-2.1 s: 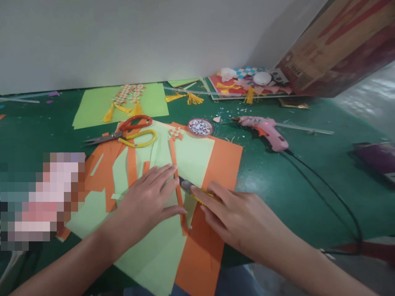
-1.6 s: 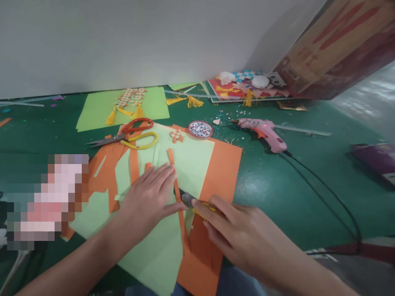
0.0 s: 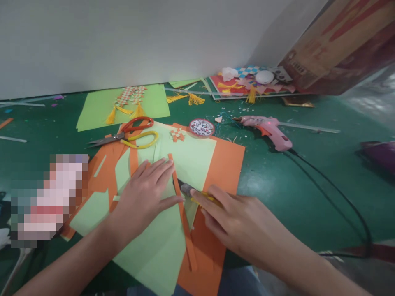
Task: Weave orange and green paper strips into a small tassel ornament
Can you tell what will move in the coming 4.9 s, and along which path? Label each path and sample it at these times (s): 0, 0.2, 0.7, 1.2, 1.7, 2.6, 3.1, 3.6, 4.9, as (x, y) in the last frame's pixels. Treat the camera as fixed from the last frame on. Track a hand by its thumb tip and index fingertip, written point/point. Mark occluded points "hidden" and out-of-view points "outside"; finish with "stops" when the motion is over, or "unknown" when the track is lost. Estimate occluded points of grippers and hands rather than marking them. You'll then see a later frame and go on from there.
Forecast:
yellow utility knife: (207, 198) (204, 193) (199, 182) (197, 175) (192, 164) (207, 169) stops
orange paper strip: (182, 210) (182, 210) (182, 210) (182, 210) (181, 210) (178, 197) (180, 204) (171, 186) (172, 186)
left hand: (185, 199)/(175, 167) (185, 198)/(174, 167) (184, 196)/(176, 167) (181, 194)/(176, 167) (184, 198)/(175, 167) (157, 177)/(169, 169) (157, 179)/(168, 170) (153, 177)/(164, 179) (150, 173)/(156, 173)
right hand: (207, 205)/(191, 191) (205, 199)/(191, 186) (199, 188)/(186, 174) (197, 182)/(184, 168) (193, 168)/(184, 157) (175, 201)/(168, 174) (173, 195)/(171, 187) (169, 193)/(165, 183) (177, 191)/(181, 194)

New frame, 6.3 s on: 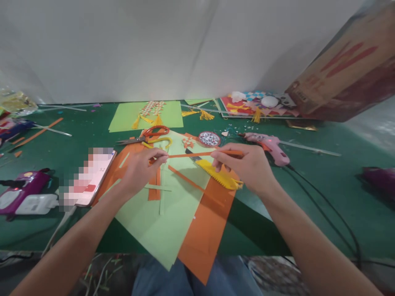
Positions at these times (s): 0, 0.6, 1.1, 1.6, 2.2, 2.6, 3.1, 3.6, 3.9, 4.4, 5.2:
orange paper strip: (196, 155) (203, 144) (174, 169) (168, 162) (166, 163) (162, 162) (176, 165) (179, 165) (185, 160) (189, 155) (190, 154)
left hand: (166, 157)/(168, 160) (192, 165)/(192, 173) (176, 153)/(183, 158) (166, 151)/(178, 149) (164, 152)/(176, 153) (163, 155)/(169, 162) (177, 166)/(173, 175) (179, 159)/(189, 175) (185, 164)/(192, 177) (189, 165)/(192, 178) (193, 166)/(194, 183)
right hand: (211, 152)/(214, 163) (209, 131)/(218, 143) (183, 153)/(182, 164) (180, 172)/(167, 176) (181, 174)/(165, 177) (186, 168)/(178, 174) (172, 168)/(172, 164) (179, 155)/(187, 164) (182, 151)/(189, 158) (179, 155)/(191, 164) (178, 154)/(192, 161)

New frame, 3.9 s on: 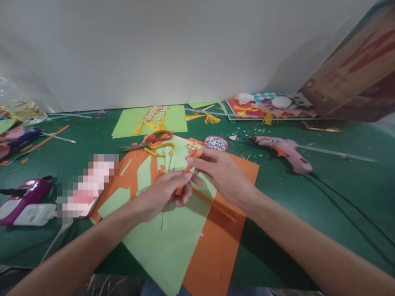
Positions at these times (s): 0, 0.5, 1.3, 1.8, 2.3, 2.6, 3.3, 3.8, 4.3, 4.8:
orange paper strip: (189, 169) (194, 163) (195, 161) (196, 156) (196, 152) (198, 154) (202, 154) (204, 154) (206, 153) (209, 152)
left hand: (190, 172)/(198, 188) (194, 173)/(197, 188) (198, 175)/(200, 194) (191, 171)/(192, 189) (187, 168)/(190, 188) (188, 170)/(180, 186) (188, 169)/(196, 188) (185, 167)/(200, 185) (191, 170)/(195, 186) (203, 182)/(205, 194)
right hand: (185, 158)/(194, 166) (183, 163)/(196, 173) (182, 161)/(197, 169) (182, 161)/(195, 171) (183, 162)/(191, 172) (181, 169)/(185, 172) (180, 164)/(198, 179) (182, 165)/(199, 178) (182, 163)/(200, 176) (187, 159)/(200, 172)

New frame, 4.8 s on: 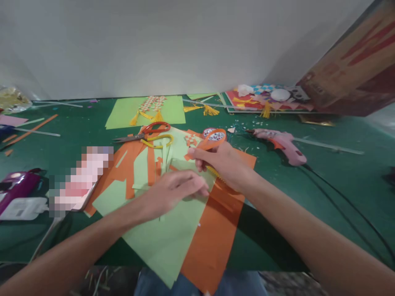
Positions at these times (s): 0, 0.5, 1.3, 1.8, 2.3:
orange paper strip: (207, 143) (212, 143) (211, 147) (208, 149) (229, 142)
left hand: (201, 173)/(203, 186) outside outside/(162, 291) outside outside
right hand: (185, 150)/(198, 164) (188, 148)/(201, 160) (186, 155)/(197, 164) (185, 156)/(196, 165) (197, 150)/(201, 162)

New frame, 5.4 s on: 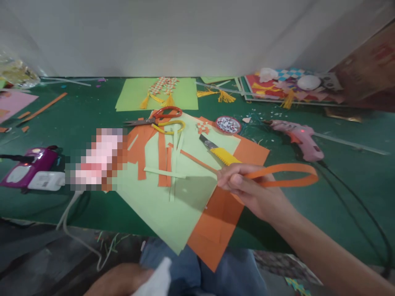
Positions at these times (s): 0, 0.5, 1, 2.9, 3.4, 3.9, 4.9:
orange paper strip: (276, 173) (260, 172) (236, 167) (211, 139) (209, 137) (212, 136) (207, 148)
right hand: (231, 175)/(221, 186) (219, 174)/(214, 186) (193, 171)/(194, 176) unknown

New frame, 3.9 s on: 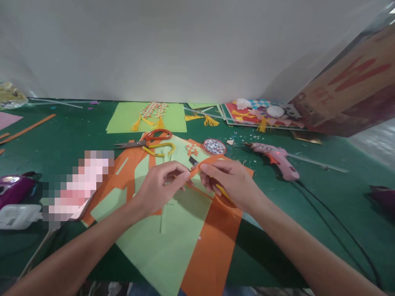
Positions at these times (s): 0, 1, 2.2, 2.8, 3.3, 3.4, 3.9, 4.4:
orange paper strip: (202, 165) (198, 176) (189, 199) (193, 199) (201, 207) (202, 206) (205, 202) (206, 200)
left hand: (191, 173)/(190, 182) (192, 181)/(186, 188) (195, 179)/(192, 192) (197, 179)/(197, 183) (204, 188)/(207, 191) (203, 187)/(205, 190) (202, 185)/(204, 188) (199, 184)/(203, 186)
right hand: (197, 165)/(205, 184) (194, 172)/(204, 191) (188, 188)/(204, 202) (187, 188)/(204, 198) (194, 198)/(209, 203) (194, 198)/(204, 202) (195, 193)/(198, 205) (196, 191)/(195, 200)

